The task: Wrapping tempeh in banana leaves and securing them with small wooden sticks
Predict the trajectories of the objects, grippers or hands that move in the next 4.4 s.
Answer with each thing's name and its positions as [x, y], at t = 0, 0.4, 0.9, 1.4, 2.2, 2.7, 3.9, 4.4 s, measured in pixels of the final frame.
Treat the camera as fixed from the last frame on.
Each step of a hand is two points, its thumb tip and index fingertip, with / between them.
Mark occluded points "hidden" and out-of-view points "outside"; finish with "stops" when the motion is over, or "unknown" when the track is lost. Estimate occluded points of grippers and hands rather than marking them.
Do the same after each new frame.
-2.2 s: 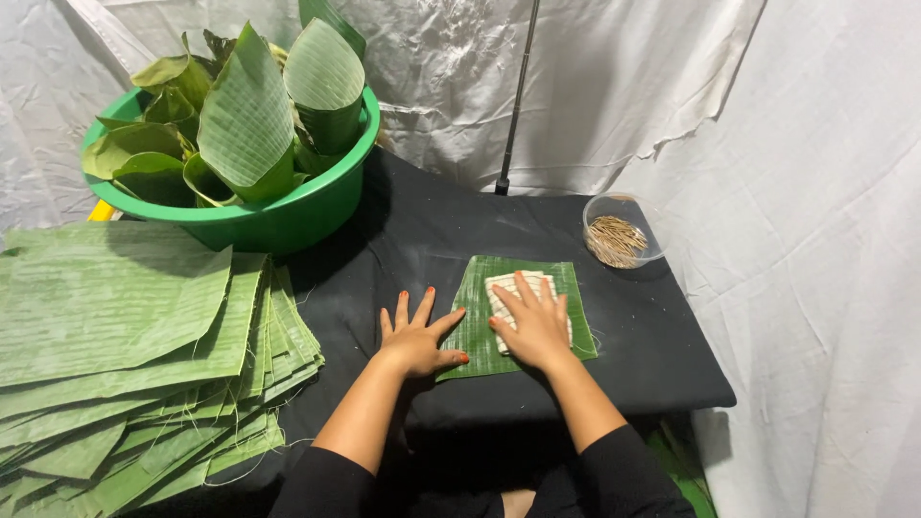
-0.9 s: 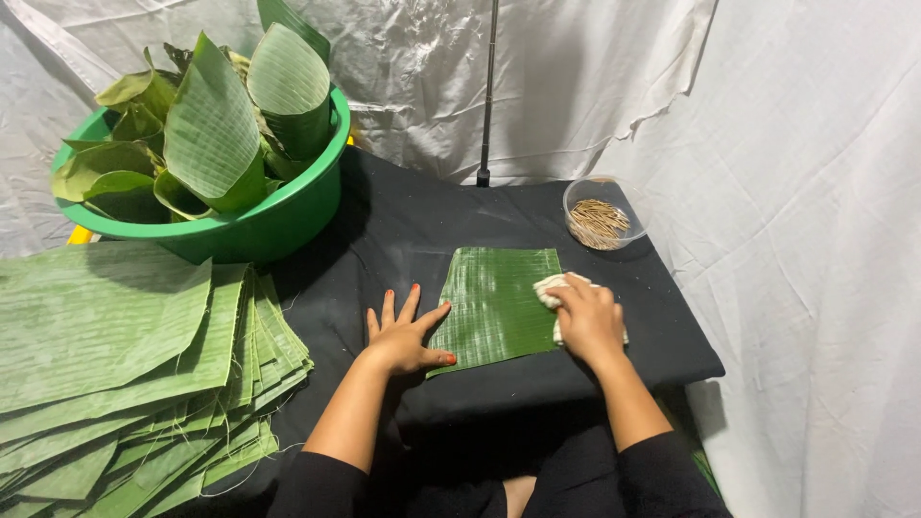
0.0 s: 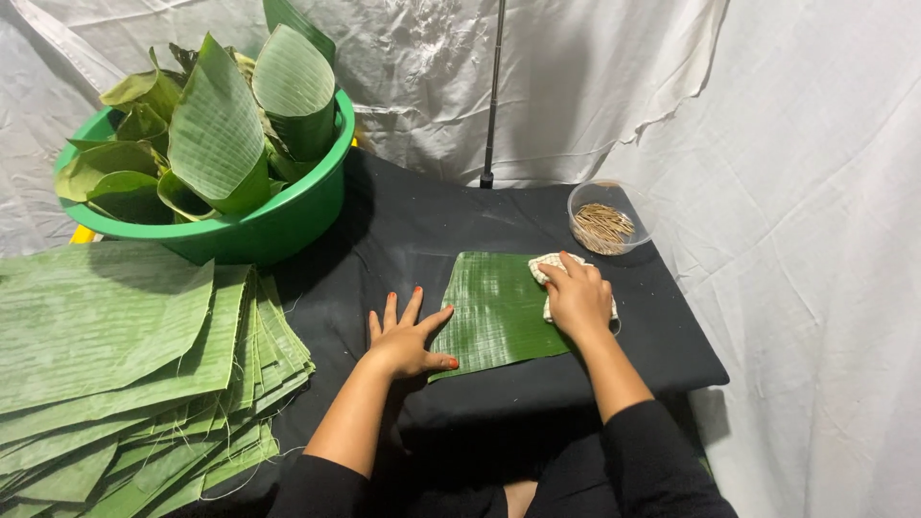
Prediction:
white checkered cloth: [570, 286] [521, 322] [631, 317] [664, 316] stops
left hand: [458, 364]/[448, 309] [457, 364]/[449, 309] [457, 364]/[448, 310] [457, 373]/[451, 310] [454, 383]/[448, 320] [455, 360]/[451, 346] [459, 336]/[458, 329] [432, 298]/[435, 294]
right hand: [549, 286]/[541, 269] [503, 334]/[494, 308] [609, 317]/[596, 300] [608, 320]/[602, 310] [660, 301]/[663, 305] [646, 315]/[647, 310] [569, 349]/[558, 338] [603, 315]/[600, 307]

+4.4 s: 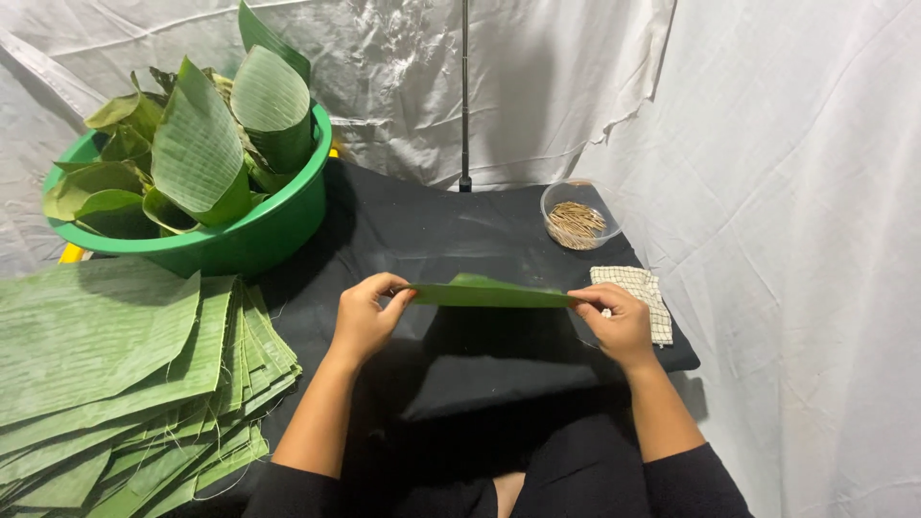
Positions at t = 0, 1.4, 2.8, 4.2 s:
cut banana leaf piece: [486, 294] [472, 304] [464, 311] [459, 287]
left hand: [410, 294]/[413, 290] [429, 316]/[399, 276] [402, 303]/[405, 277] [401, 297]/[387, 273]
right hand: [574, 304]/[571, 296] [531, 278]/[526, 262] [527, 280]/[523, 266] [525, 288]/[518, 264]

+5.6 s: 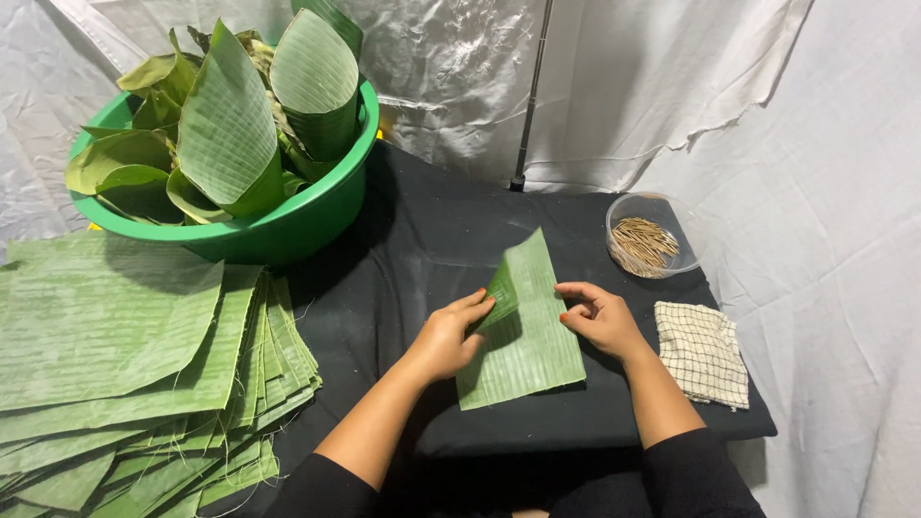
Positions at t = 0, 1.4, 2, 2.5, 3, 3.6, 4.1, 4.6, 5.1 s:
cut banana leaf piece: [521, 328] [544, 348] [552, 342] [553, 334] [519, 339] [521, 324] [516, 334] [506, 329] [494, 320]
left hand: [474, 340]/[492, 300] [507, 374]/[525, 323] [509, 401]/[536, 353] [535, 392]/[539, 357] [471, 326]/[471, 294] [473, 325]/[471, 304] [460, 312]/[444, 285] [452, 307]/[428, 271] [439, 300]/[443, 292]
right hand: [565, 320]/[562, 289] [544, 323]/[538, 312] [546, 329]/[538, 310] [549, 328]/[537, 306] [568, 296]/[558, 260] [607, 260]/[570, 264] [534, 312]/[537, 300] [537, 323]/[520, 314] [511, 370]/[497, 329]

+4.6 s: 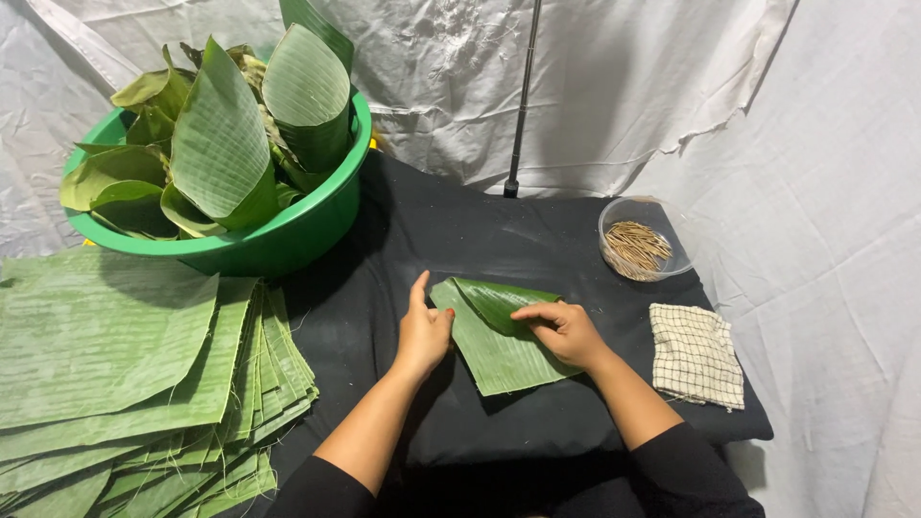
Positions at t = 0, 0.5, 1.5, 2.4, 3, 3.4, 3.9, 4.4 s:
cut banana leaf piece: [504, 334] [492, 325] [501, 322] [503, 311] [511, 305] [502, 306] [507, 311] [512, 315]
left hand: [450, 313]/[425, 278] [437, 306]/[441, 298] [490, 363]/[508, 295] [475, 352]/[472, 318] [514, 366]/[499, 340] [473, 296]/[498, 331] [461, 298]/[464, 293] [471, 395]/[468, 382]
right hand: [535, 326]/[518, 318] [510, 375]/[495, 333] [510, 352]/[516, 351] [524, 362]/[533, 317] [520, 322]/[523, 324] [529, 302]/[533, 307] [535, 300]/[542, 308] [544, 298]/[551, 308]

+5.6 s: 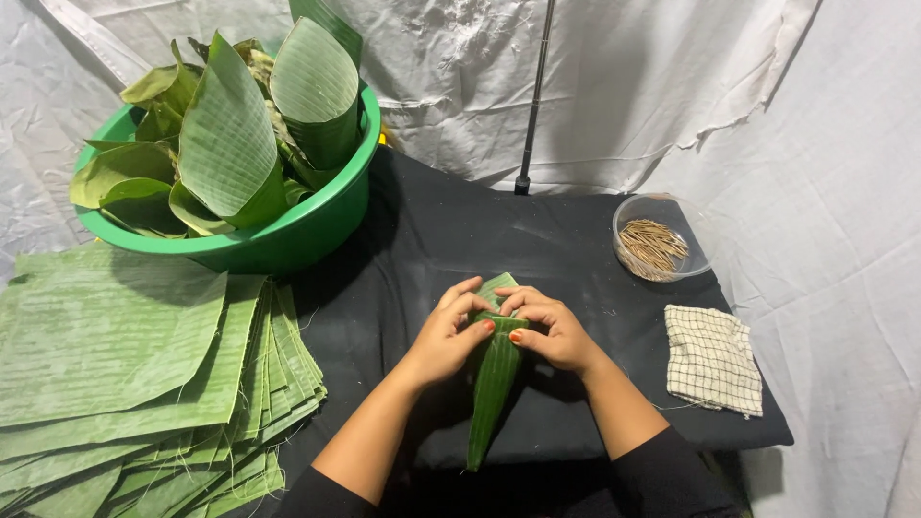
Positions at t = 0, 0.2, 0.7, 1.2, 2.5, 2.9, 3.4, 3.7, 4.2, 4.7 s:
cut banana leaf piece: [497, 360] [496, 356] [502, 342] [496, 331] [484, 328] [484, 326] [485, 332] [492, 337] [538, 292] [612, 284]
left hand: [495, 326]/[496, 312] [484, 325]/[475, 271] [491, 322]/[483, 298] [487, 333]/[462, 299] [453, 301]/[457, 311] [454, 304]/[460, 316] [488, 314]/[478, 297] [487, 312]/[486, 306] [520, 264]/[516, 264] [593, 257]/[588, 251]
right hand: [508, 339]/[519, 343] [511, 334]/[520, 339] [517, 312]/[510, 306] [515, 292]/[509, 300] [506, 287]/[491, 281] [510, 283]/[501, 298] [497, 285]/[495, 300] [497, 290]/[490, 292] [529, 332]/[556, 268] [597, 335]/[639, 270]

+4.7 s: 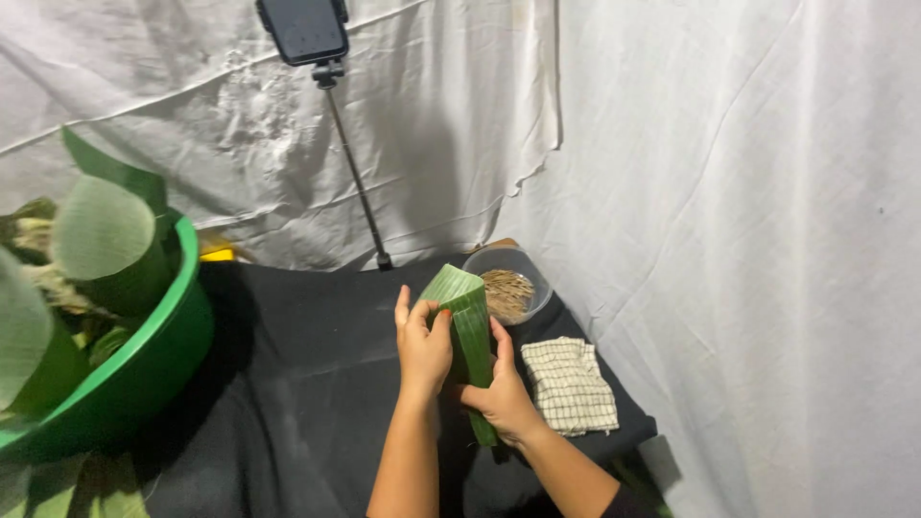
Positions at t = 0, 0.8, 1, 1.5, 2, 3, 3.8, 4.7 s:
left hand: [446, 316]/[442, 310] [448, 321]/[446, 320] [447, 320]/[449, 320] [444, 318]/[447, 312] [445, 317]/[451, 312] [459, 315]/[456, 312] stops
right hand: [461, 396]/[488, 318] [495, 303]/[490, 302] [503, 301]/[496, 301] [477, 307]/[468, 307] [473, 308]/[462, 310] [478, 306]/[474, 305] [477, 311]/[475, 310] [476, 308]/[476, 302]

